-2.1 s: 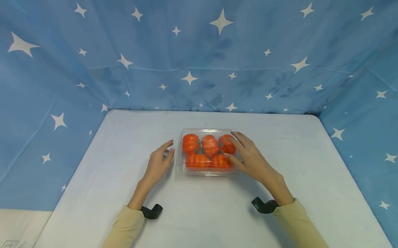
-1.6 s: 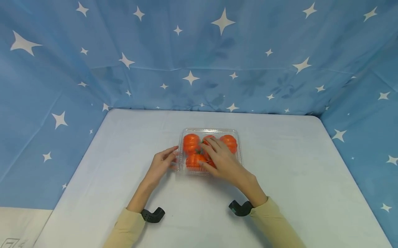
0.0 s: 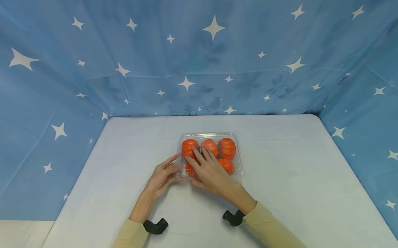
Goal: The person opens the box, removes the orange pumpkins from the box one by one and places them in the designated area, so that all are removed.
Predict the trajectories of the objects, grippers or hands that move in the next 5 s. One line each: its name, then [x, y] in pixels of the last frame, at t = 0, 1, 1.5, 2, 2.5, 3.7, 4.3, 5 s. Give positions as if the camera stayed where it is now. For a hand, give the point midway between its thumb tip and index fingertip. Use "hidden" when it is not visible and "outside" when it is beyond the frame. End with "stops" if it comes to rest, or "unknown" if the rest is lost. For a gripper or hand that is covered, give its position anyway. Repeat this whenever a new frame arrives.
left hand: [181, 163] [178, 163] [178, 163] [178, 162] [178, 162] [178, 164] [177, 168] [177, 171]
right hand: [191, 169] [216, 167] [232, 163] [233, 165] [235, 165] [235, 142] [235, 124] [235, 124]

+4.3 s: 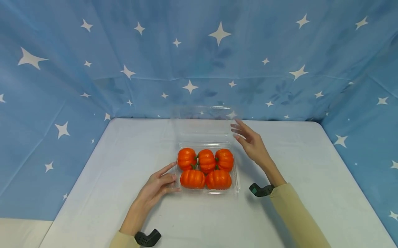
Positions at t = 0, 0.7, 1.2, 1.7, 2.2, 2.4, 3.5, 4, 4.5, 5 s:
right hand: [238, 128] [238, 128] [235, 134] [234, 135] [237, 139] [238, 142] [227, 160] [227, 162] [229, 160] [233, 158]

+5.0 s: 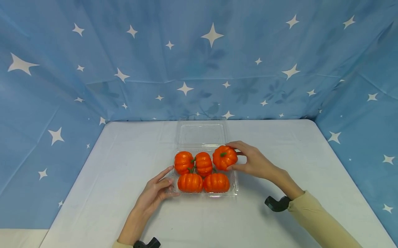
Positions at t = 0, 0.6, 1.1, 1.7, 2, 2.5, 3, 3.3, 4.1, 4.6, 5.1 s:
small orange pumpkin: [225, 158] [238, 152] [247, 148] [249, 144] [248, 141] [245, 139] stops
right hand: [229, 158] [247, 153] [255, 148] [258, 144] [256, 141] [254, 138] [255, 137] [258, 138] [251, 146] [239, 156] [225, 168]

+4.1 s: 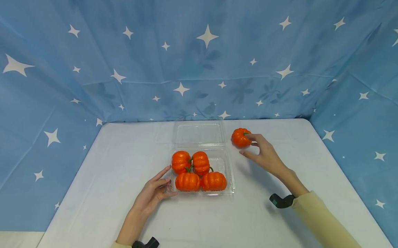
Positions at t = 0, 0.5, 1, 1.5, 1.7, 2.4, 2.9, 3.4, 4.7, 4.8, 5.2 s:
small orange pumpkin: [213, 182] [213, 182] [213, 182] [213, 182] [213, 182] [213, 182] [213, 180] [215, 179] [234, 166] [236, 164] [241, 157]
right hand: [247, 145] [235, 155] [222, 167] [217, 172] [217, 174] [213, 181] [212, 181] [216, 181] [238, 168] [240, 165] [246, 158]

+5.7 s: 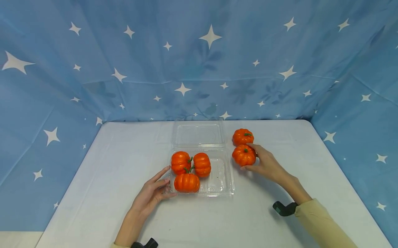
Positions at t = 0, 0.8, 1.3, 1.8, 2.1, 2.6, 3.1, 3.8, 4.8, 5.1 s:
small orange pumpkin: [201, 165] [201, 165] [201, 165] [201, 165] [201, 165] [201, 165] [201, 165] [200, 166] [207, 169] [209, 170]
right hand: [248, 157] [240, 155] [240, 156] [242, 154] [239, 152] [224, 151] [210, 156] [200, 162] [208, 168] [211, 170]

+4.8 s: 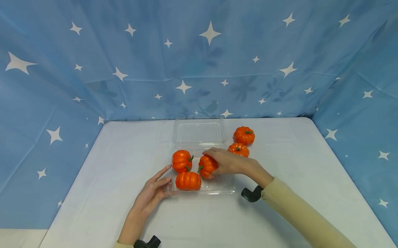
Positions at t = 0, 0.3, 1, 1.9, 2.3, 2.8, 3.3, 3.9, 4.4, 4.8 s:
small orange pumpkin: [208, 166] [210, 167] [211, 166] [236, 161] [253, 155] [263, 150] stops
right hand: [209, 165] [212, 168] [215, 165] [244, 161] [261, 156] [271, 151] [271, 148] [270, 147] [269, 146] [270, 143]

